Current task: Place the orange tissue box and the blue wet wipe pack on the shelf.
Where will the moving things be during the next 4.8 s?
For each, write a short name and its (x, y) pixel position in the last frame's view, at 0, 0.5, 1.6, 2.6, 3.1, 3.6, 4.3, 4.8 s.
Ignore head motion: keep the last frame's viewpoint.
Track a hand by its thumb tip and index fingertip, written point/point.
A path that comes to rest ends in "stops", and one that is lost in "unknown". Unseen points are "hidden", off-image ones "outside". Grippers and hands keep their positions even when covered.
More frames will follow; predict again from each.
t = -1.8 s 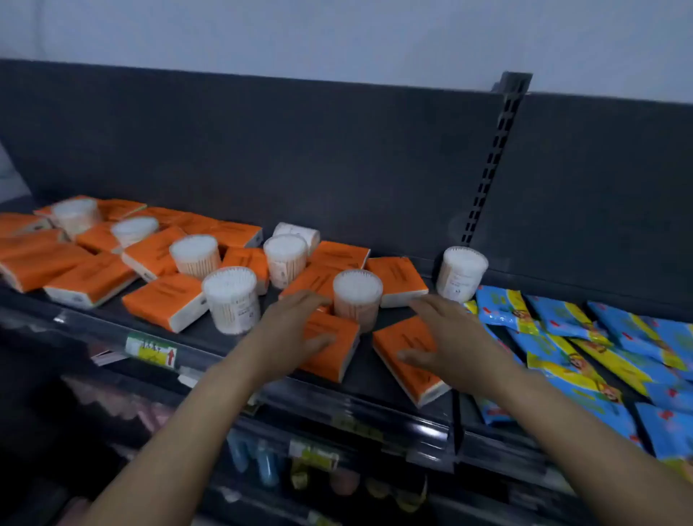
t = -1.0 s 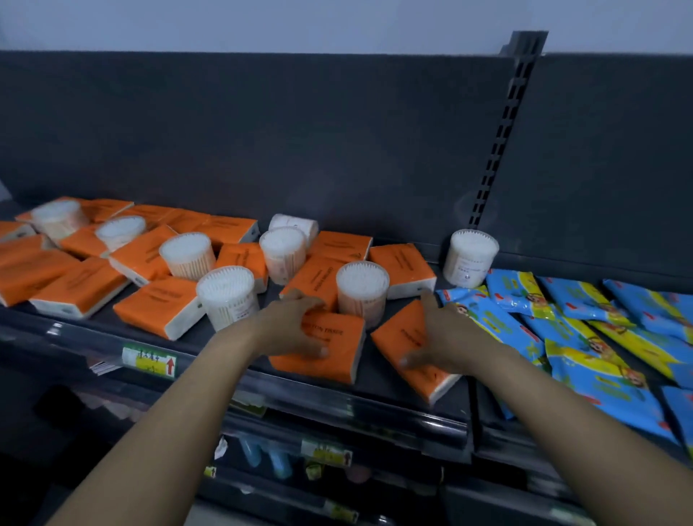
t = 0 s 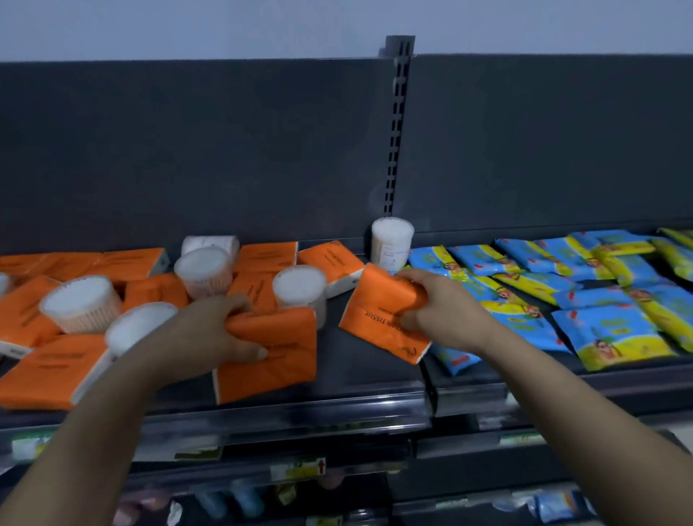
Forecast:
orange tissue pack: (270, 354) (625, 260) outside (678, 216) (662, 217) (676, 211) stops
orange tissue pack: (387, 313) (689, 283) outside outside outside outside stops
left hand: (272, 349)/(259, 327) (609, 258)/(624, 234) outside (677, 209)/(672, 195) (656, 209)/(653, 190) outside outside/(688, 236) outside/(656, 249)
right hand: (403, 315)/(388, 274) (692, 288)/(684, 251) outside outside outside outside outside outside

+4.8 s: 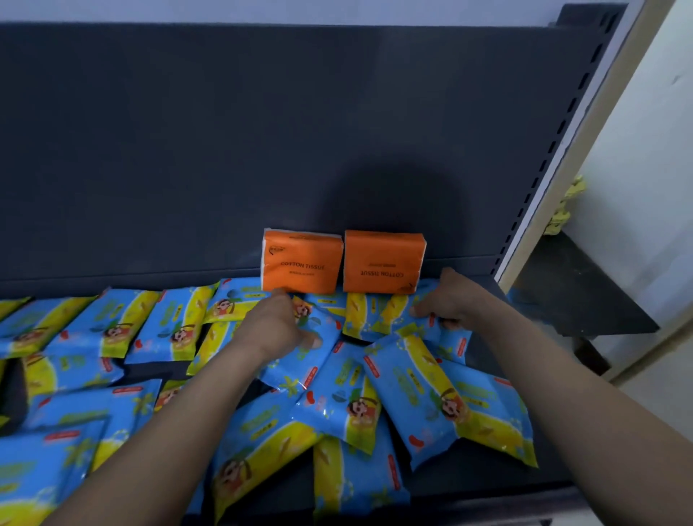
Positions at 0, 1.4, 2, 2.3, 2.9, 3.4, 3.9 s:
blue wet wipe pack: (302, 349) outside outside outside outside outside outside
blue wet wipe pack: (409, 314) (174, 321) outside outside outside outside outside
left hand: (320, 338)/(289, 310) outside outside outside outside outside outside
right hand: (413, 316)/(434, 289) (187, 302)/(184, 283) outside outside outside outside outside

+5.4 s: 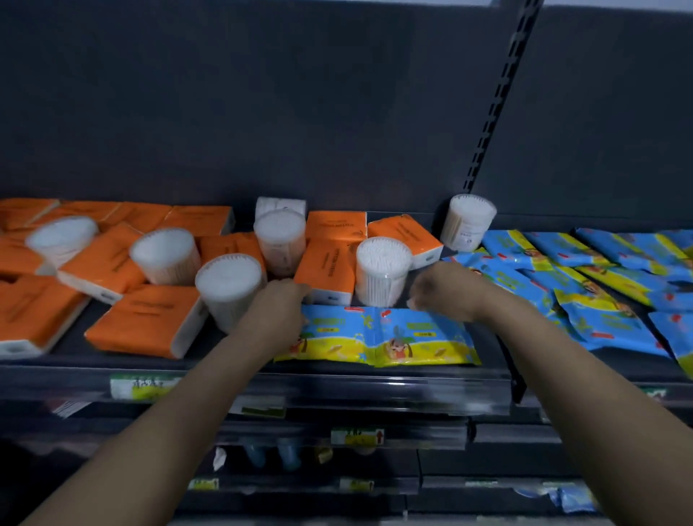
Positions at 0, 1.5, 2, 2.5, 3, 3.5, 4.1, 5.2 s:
orange tissue pack: (337, 226) (348, 230) (341, 198) (262, 158) (239, 159) (544, 155) outside outside
orange tissue pack: (406, 239) (404, 226) (402, 195) (340, 167) (323, 158) (622, 197) outside outside
left hand: (306, 312)/(310, 293) (335, 243)/(343, 216) (338, 207)/(329, 181) (258, 163)/(243, 147) (239, 165)/(218, 152) (541, 157)/(506, 150) outside outside
right hand: (412, 302)/(429, 308) (403, 225)/(419, 210) (408, 198)/(414, 186) (345, 169)/(355, 155) (328, 158)/(339, 146) (619, 197)/(644, 193) outside outside

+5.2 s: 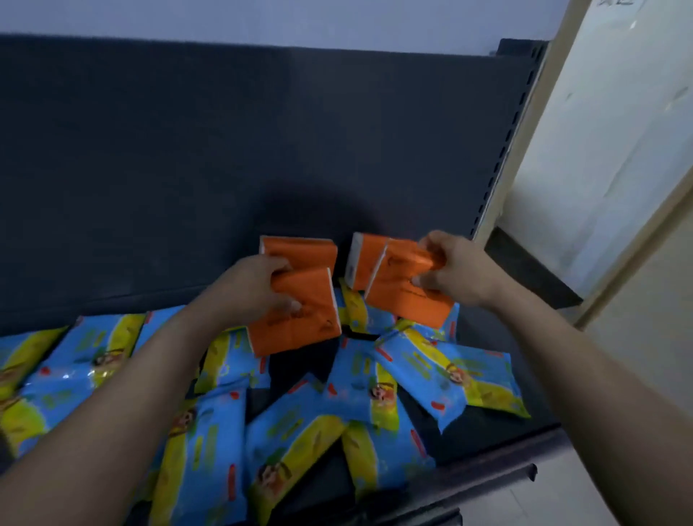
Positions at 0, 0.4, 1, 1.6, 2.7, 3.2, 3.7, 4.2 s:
orange tissue pack: (368, 258) (368, 258) (368, 258) (368, 258) (403, 248) (416, 250) (412, 247) (383, 285)
orange tissue pack: (296, 311) (294, 340) (261, 346) (275, 348) stops
orange tissue pack: (409, 283) (391, 307) (352, 322) (360, 329) (358, 338) stops
blue wet wipe pack: (366, 311) (366, 311) (366, 311) (366, 311) (366, 311) (388, 308) (349, 279) (355, 257)
blue wet wipe pack: (442, 324) (442, 324) (437, 316) (431, 307) (459, 308) stops
left hand: (301, 305)/(294, 285) (287, 331)/(293, 314) (267, 330)/(269, 316) (377, 302)/(379, 287) (335, 308)/(335, 300) (379, 302)/(364, 280) (350, 293)/(340, 271) (354, 255)/(351, 241)
right hand: (410, 281)/(415, 254) (381, 289)/(373, 282) (339, 304)/(338, 297) (431, 290)/(433, 280) (413, 258)/(420, 235) (422, 255)/(424, 237) (417, 252)/(415, 237) (424, 273)/(440, 253)

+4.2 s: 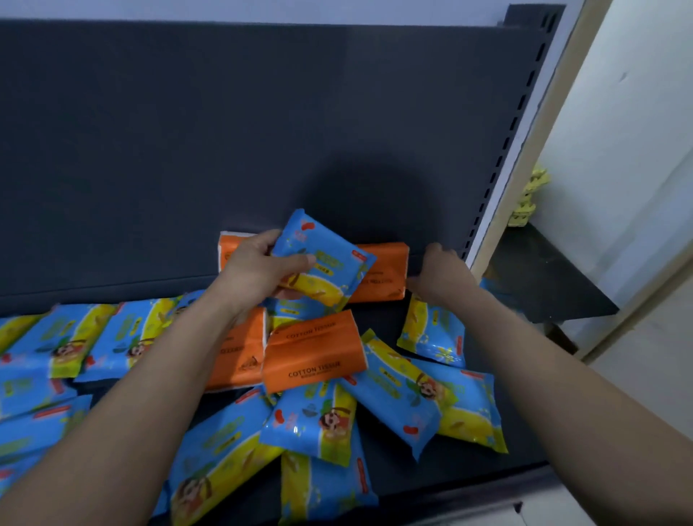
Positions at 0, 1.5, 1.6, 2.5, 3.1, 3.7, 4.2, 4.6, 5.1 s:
blue wet wipe pack: (322, 260) (288, 266) (292, 264) (331, 255) (309, 230) (255, 270) (240, 268) (117, 280) outside
blue wet wipe pack: (433, 330) (328, 278) (331, 279) (369, 270) (330, 246) (265, 268) (240, 269) (126, 268) outside
blue wet wipe pack: (292, 311) (292, 311) (292, 311) (301, 315) (211, 254) (209, 312) (190, 289) (5, 303) outside
left hand: (315, 258)/(313, 243) (284, 253)/(299, 257) (276, 255)/(297, 259) (282, 334)/(294, 298) (207, 254)/(199, 243) (218, 305)/(212, 294) (199, 298)/(187, 275) (38, 304)/outside outside
right hand: (406, 279)/(429, 258) (341, 286)/(342, 260) (347, 283)/(352, 253) (374, 273)/(374, 258) (349, 247)/(354, 230) (287, 268)/(298, 260) (269, 263)/(289, 264) (152, 255)/(172, 248) outside

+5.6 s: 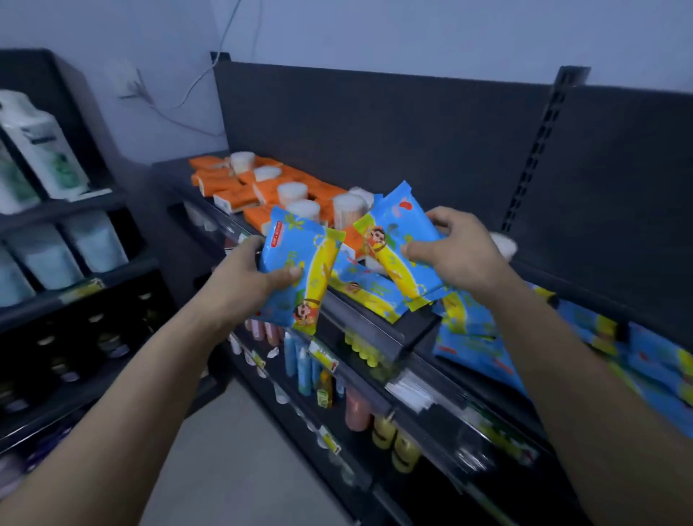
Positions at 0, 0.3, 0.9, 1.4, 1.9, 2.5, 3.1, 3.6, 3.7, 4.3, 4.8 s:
blue wet wipe pack: (366, 241) (363, 192) (361, 145) (368, 176) (372, 181) (382, 182) (403, 187) (384, 183) (385, 185) (366, 168) (366, 168)
blue wet wipe pack: (401, 245) (344, 197) (376, 155) (383, 190) (386, 197) (396, 197) (417, 203) (396, 199) (397, 200) (380, 185) (380, 185)
blue wet wipe pack: (298, 270) (280, 218) (333, 151) (345, 150) (347, 156) (377, 160) (388, 199) (380, 201) (378, 200) (368, 189) (368, 189)
left hand: (303, 266)/(291, 252) (280, 218)/(276, 205) (335, 164)/(336, 151) (351, 162)/(357, 150) (352, 167)/(360, 156) (379, 173)/(389, 163) (385, 203)/(397, 200) (375, 202)/(391, 195) (374, 196)/(389, 193) (370, 179)/(378, 173) (306, 211)/(328, 198)
right hand: (400, 249)/(408, 236) (356, 208)/(365, 198) (394, 176)/(400, 167) (402, 214)/(406, 203) (410, 210)/(416, 205) (423, 212)/(426, 206) (443, 220)/(445, 215) (421, 213)/(424, 206) (425, 212)/(427, 206) (394, 197)/(399, 195) (354, 238)/(370, 226)

